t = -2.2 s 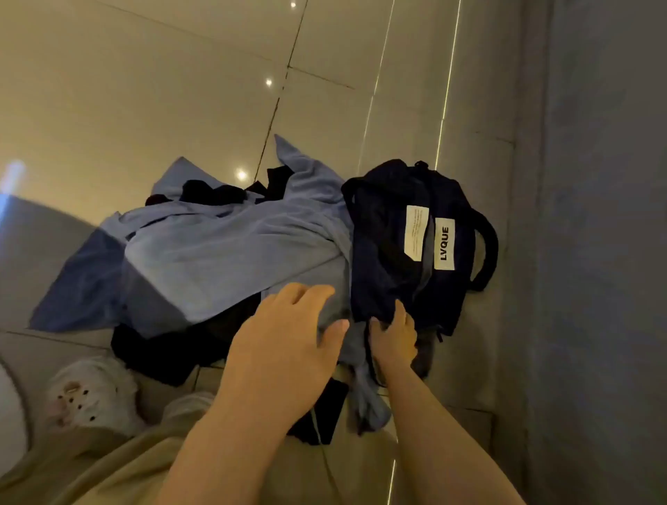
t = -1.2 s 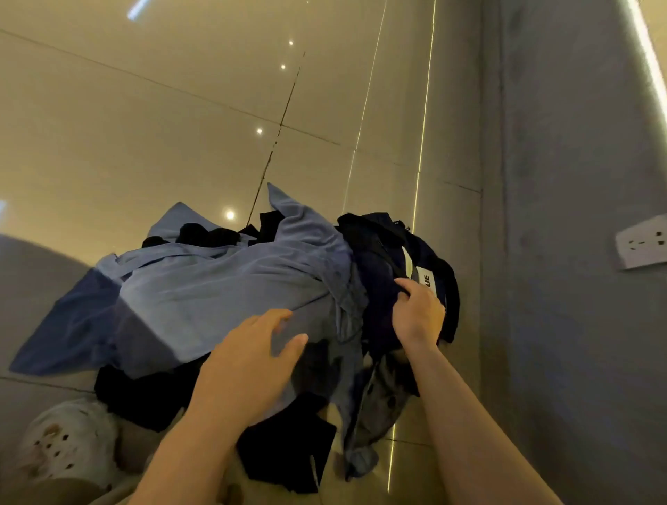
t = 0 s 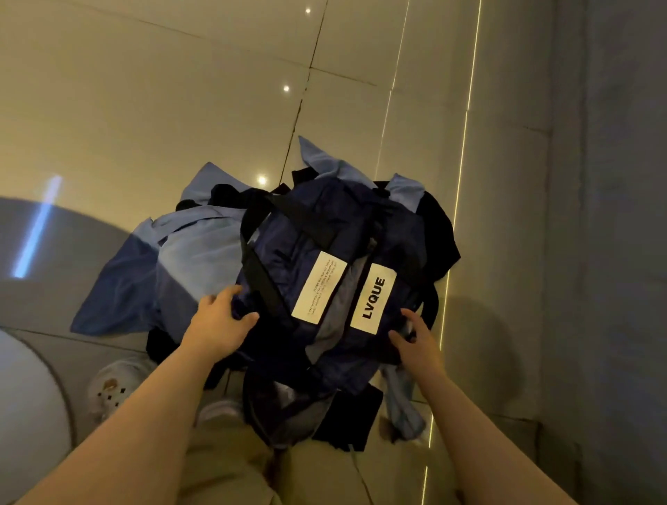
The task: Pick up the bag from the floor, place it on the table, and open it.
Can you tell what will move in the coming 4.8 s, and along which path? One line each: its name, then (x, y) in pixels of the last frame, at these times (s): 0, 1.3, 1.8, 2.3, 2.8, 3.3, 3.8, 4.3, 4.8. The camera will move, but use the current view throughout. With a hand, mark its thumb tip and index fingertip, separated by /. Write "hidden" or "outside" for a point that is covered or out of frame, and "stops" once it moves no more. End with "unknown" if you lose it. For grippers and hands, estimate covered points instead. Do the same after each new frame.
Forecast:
navy duffel bag with white labels: (333, 292) (393, 374) hidden hidden hidden hidden hidden hidden hidden
left hand: (258, 314)/(241, 286) (278, 301)/(274, 263) unknown
right hand: (386, 332)/(398, 309) (401, 319)/(426, 275) (551, 464)/(608, 314) unknown

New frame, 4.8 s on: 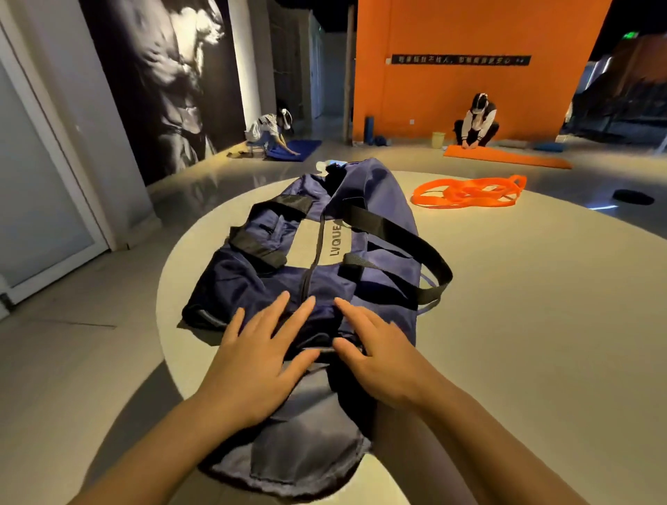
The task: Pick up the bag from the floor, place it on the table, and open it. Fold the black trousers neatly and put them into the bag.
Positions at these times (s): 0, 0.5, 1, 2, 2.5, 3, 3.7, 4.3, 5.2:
navy duffel bag with white labels: (318, 276) (293, 242) (287, 226) stops
left hand: (312, 357)/(313, 290) (280, 294)/(273, 255) (304, 290)/(297, 263) (368, 388)/(372, 363) outside outside outside outside outside
right hand: (332, 334)/(333, 293) (345, 336)/(340, 312) (348, 355)/(341, 349) (422, 387)/(411, 367) outside outside outside outside outside

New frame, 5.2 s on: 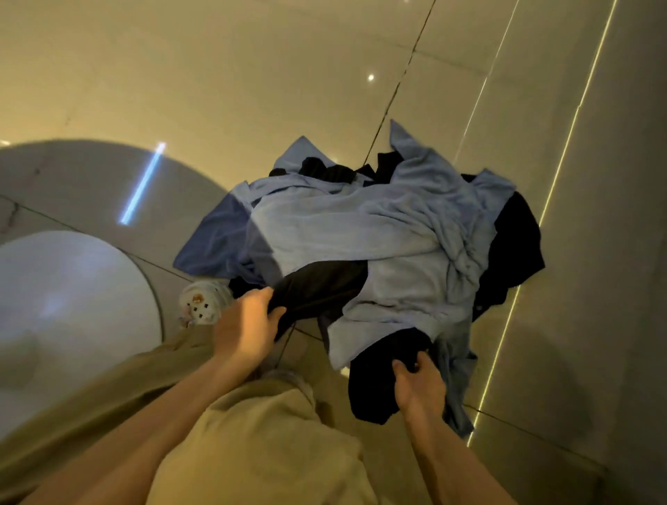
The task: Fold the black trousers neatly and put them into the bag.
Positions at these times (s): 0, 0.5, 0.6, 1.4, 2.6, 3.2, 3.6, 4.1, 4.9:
black trousers: (370, 359) outside hidden hidden hidden hidden hidden hidden hidden
left hand: (283, 303)/(275, 304) (298, 212)/(301, 188) (298, 143)/(306, 111) unknown
right hand: (397, 357)/(408, 351) (552, 366)/(563, 324) outside unknown

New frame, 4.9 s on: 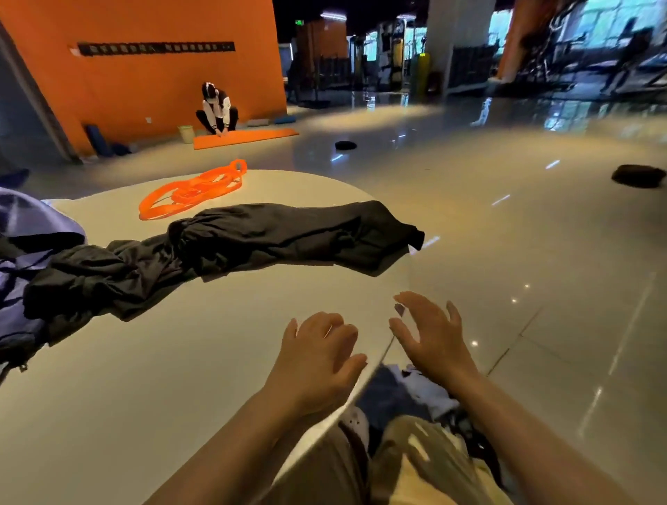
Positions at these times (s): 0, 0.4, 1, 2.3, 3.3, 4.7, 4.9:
black garment with small white tag: hidden (489, 469) (489, 469) (493, 485) (482, 456) (486, 400) (514, 381)
left hand: (367, 351)/(360, 327) (496, 404)/(491, 399) (442, 420)/(442, 420) (386, 460)/(382, 454) (407, 429)/(403, 426) (439, 312)/(439, 311) (463, 287)/(464, 284)
right hand: (391, 316)/(393, 300) (553, 453)/(563, 441) outside outside (487, 493)/(496, 494) (518, 369)/(520, 365) (557, 327)/(559, 321)

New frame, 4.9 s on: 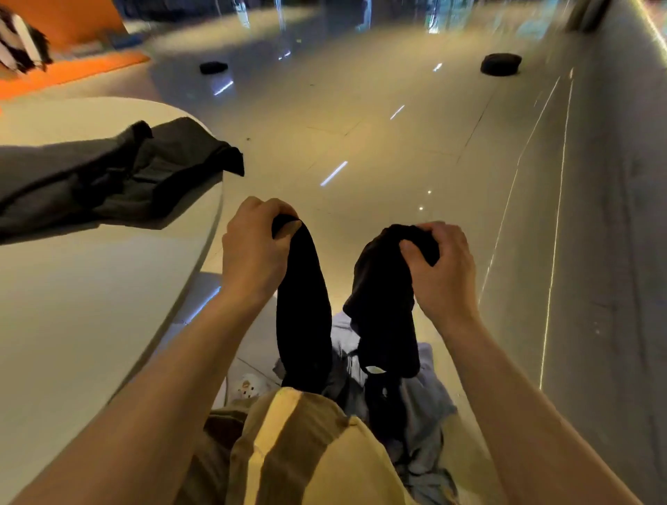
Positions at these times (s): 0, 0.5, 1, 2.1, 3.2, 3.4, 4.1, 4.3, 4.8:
black garment with small white tag: (375, 312) (400, 297) (195, 167) outside outside outside outside outside outside
left hand: (290, 216)/(293, 212) (296, 72)/(300, 67) unknown
right hand: (405, 239)/(408, 231) (476, 151)/(484, 144) outside outside/(4, 263) outside outside (47, 205)/(62, 194) (43, 203)/(64, 188) outside/(23, 187)

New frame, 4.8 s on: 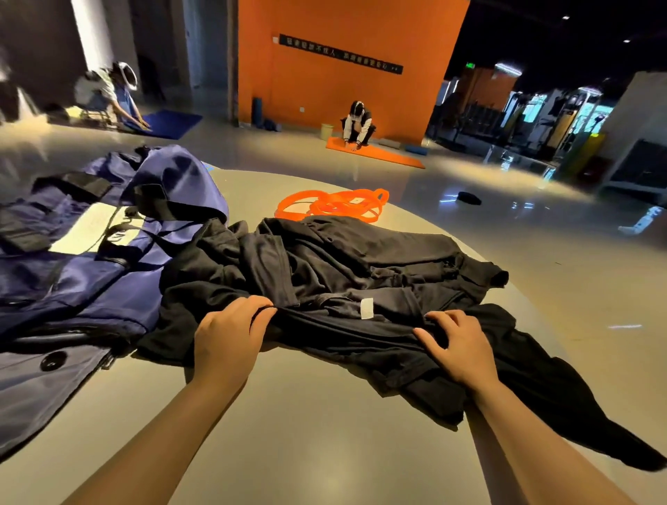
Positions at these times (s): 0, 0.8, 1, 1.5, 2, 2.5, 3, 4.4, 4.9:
black trousers: (203, 281) (203, 281) (203, 281) (203, 281) (203, 281) (203, 281) (203, 281) (247, 265) (307, 219)
black garment with small white tag: (375, 318) (387, 285) (400, 305) (423, 314) (398, 306) (413, 274) (403, 277) (441, 289) (441, 289)
left hand: (267, 307)/(266, 310) (296, 185)/(303, 170) (336, 286)/(342, 263) (348, 244)/(346, 240) (319, 283)/(318, 253) (445, 300)/(455, 266) (367, 317)/(357, 290) (325, 256)/(318, 250) (334, 96)/(335, 98)
right hand: (417, 328)/(427, 312) (446, 207)/(442, 207) (425, 260)/(432, 242) (487, 283)/(484, 283) (417, 306)/(423, 278) (522, 253)/(525, 246) (440, 293)/(452, 272) (414, 289)/(432, 262) (401, 237)/(422, 208)

